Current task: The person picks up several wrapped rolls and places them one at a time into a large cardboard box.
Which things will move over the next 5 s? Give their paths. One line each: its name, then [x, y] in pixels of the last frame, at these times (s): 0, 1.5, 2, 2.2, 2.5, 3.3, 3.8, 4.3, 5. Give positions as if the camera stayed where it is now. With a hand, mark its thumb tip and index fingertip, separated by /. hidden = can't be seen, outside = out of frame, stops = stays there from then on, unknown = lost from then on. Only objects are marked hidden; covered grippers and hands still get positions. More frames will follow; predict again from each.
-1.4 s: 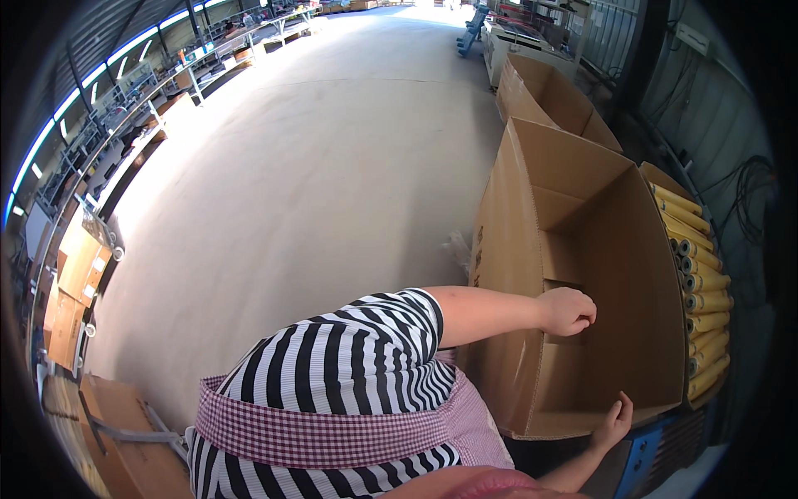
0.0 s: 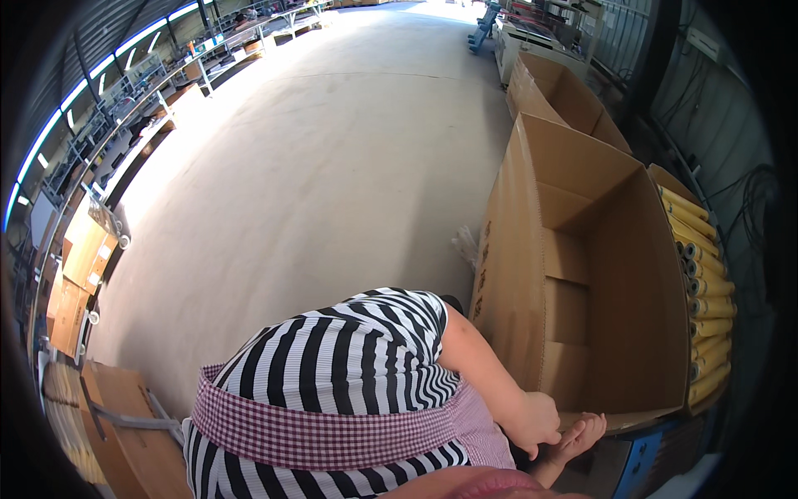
left hand: [528, 457]/[541, 437] [509, 436]/[509, 434] [500, 427]/[512, 434] stops
right hand: [583, 421]/[577, 423] [571, 414]/[572, 411] [565, 409]/[567, 411] stops

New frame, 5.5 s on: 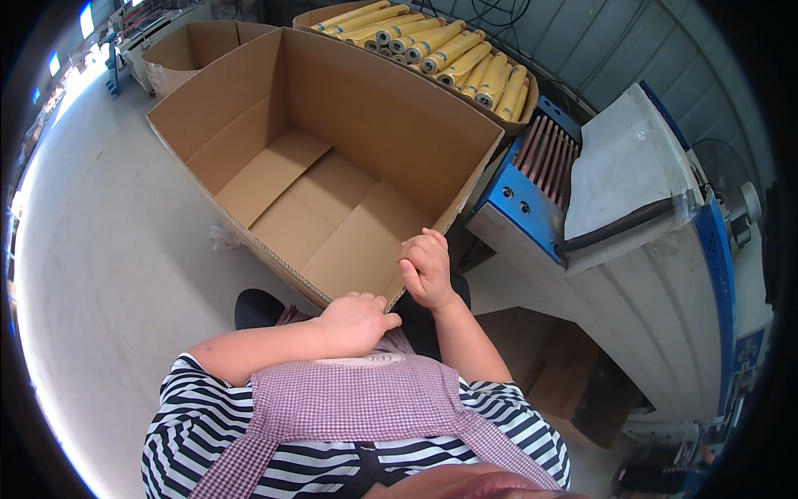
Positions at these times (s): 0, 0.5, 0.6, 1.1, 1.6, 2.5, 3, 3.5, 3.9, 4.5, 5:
yellow shrink-wrapped roll: hidden hidden hidden hidden hidden [544, 156] [544, 156] [499, 105] [596, 75] [337, 84] [322, 93]
yellow shrink-wrapped roll: hidden hidden hidden hidden hidden hidden hidden hidden [577, 179] [558, 177] [544, 176]
left hand: [379, 332]/[392, 325] [380, 332]/[395, 324] [380, 332]/[395, 324] [379, 332]/[395, 324] [378, 331]/[394, 324] [378, 331]/[395, 324] [380, 332]/[394, 324] [382, 334]/[401, 329] [391, 342]/[404, 329] [431, 117]/[418, 99] [332, 90]/[338, 88]
right hand: [400, 262]/[404, 262] [400, 261]/[404, 262] [400, 262]/[404, 262] [401, 263]/[404, 262] [400, 263]/[404, 262] [401, 262]/[404, 262] [476, 154]/[482, 136] [525, 125]/[524, 109] [596, 50]/[622, 45] [385, 93]/[382, 32] [486, 158]/[490, 159]

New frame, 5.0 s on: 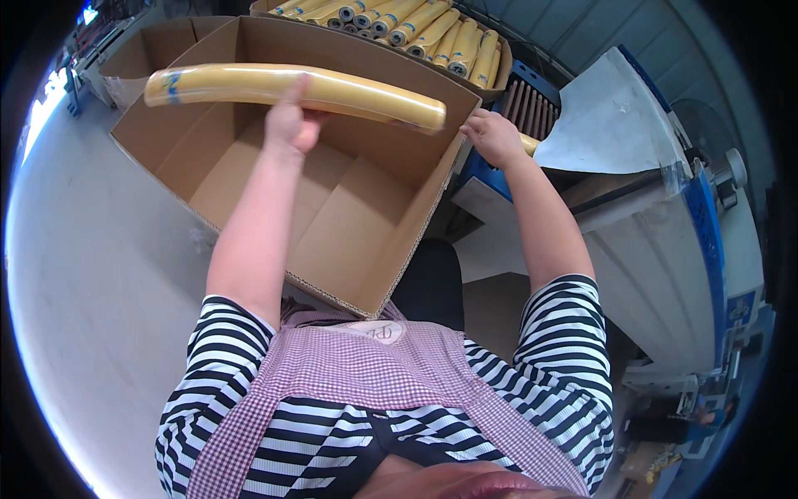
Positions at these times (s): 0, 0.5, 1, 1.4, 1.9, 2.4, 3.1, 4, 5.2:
yellow shrink-wrapped roll: [297, 87] [236, 133] [124, 200] [164, 212] [172, 196] [209, 178] [249, 154] [175, 224] [422, 18]
yellow shrink-wrapped roll: [529, 146] [567, 60] [396, 83] [389, 108] [391, 112] [450, 31] hidden hidden hidden
left hand: [303, 76]/[308, 73] [232, 120]/[254, 113] [134, 177]/[163, 121] [134, 197]/[172, 140] [143, 182]/[169, 130] [206, 179]/[230, 155] [232, 136]/[260, 126] [265, 169]/[296, 138] [309, 198]/[305, 160]
right hand: [468, 131]/[472, 131] [696, 98]/[652, 45] [617, 108]/[604, 83] [603, 98]/[570, 69] [549, 111]/[522, 80] [505, 36]/[490, 42] [405, 121]/[371, 124] [448, 212]/[442, 192] [528, 76]/[519, 76]

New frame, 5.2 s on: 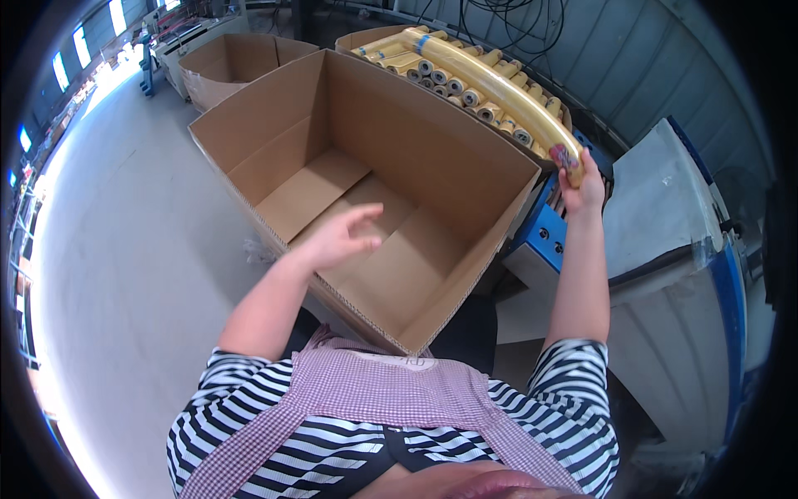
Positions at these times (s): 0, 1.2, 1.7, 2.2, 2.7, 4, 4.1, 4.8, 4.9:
left hand: [378, 239]/[379, 203] [379, 263]/[381, 234] stops
right hand: [586, 152]/[578, 151] [427, 257]/[437, 235] [427, 255]/[436, 235] [428, 254]/[436, 234] [427, 253]/[437, 234] [434, 248]/[442, 231] [434, 248]/[441, 232] [577, 192]/[582, 174] [578, 188]/[583, 171]

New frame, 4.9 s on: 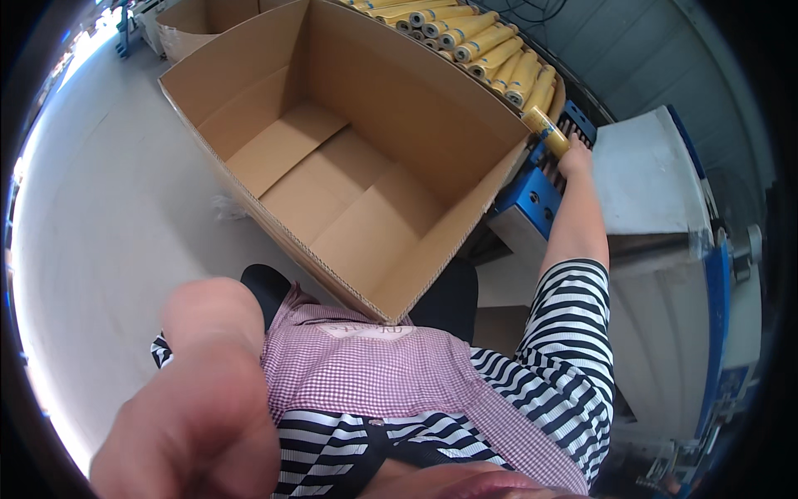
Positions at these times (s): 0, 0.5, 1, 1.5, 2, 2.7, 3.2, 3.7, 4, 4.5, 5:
yellow shrink-wrapped roll: [550, 133] [541, 64] [376, 92] [374, 132] [484, 93] hidden hidden hidden hidden hidden hidden
yellow shrink-wrapped roll: hidden hidden hidden [585, 159] [585, 159] [551, 141] [549, 136] [434, 102] [431, 84] outside outside
right hand: [564, 152]/[570, 136] [530, 42]/[546, 19] [543, 130]/[527, 103] [537, 185]/[548, 162] [481, 182]/[468, 140] [548, 123]/[533, 132] [535, 106]/[527, 113] [388, 102]/[384, 95] [381, 118]/[397, 104] outside [317, 158]/[311, 118]

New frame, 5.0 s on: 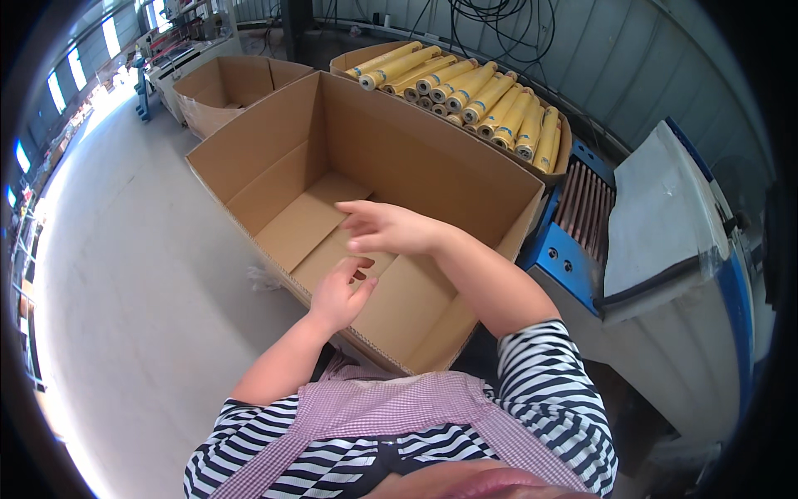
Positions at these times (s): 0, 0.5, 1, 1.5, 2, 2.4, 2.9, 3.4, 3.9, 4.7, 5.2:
yellow shrink-wrapped roll: [401, 66] [401, 66] [401, 66] [401, 66] [401, 66] [411, 56] [402, 39] [402, 39] [402, 39] [408, 49] [407, 59]
yellow shrink-wrapped roll: hidden hidden hidden [582, 204] [569, 195] [553, 196] [617, 123] [502, 124] [493, 108] [453, 125] [453, 125]
left hand: [374, 281]/[370, 265] [378, 283]/[372, 268] [377, 286]/[370, 272] [389, 199]/[382, 189] [372, 102]/[349, 102] [385, 72]/[369, 70] [431, 125]/[429, 125] [401, 106]/[390, 110] [420, 63]/[414, 62] [383, 81]/[366, 79] [376, 88]/[360, 71]
right hand: [353, 248]/[343, 207] [451, 285]/[460, 255] [451, 287]/[459, 259] [447, 290]/[450, 269] [583, 198]/[579, 170] [572, 208]/[564, 186] [644, 92]/[667, 82] [615, 150]/[606, 148] [591, 155]/[589, 162] [537, 152]/[545, 158] [503, 247]/[510, 232]

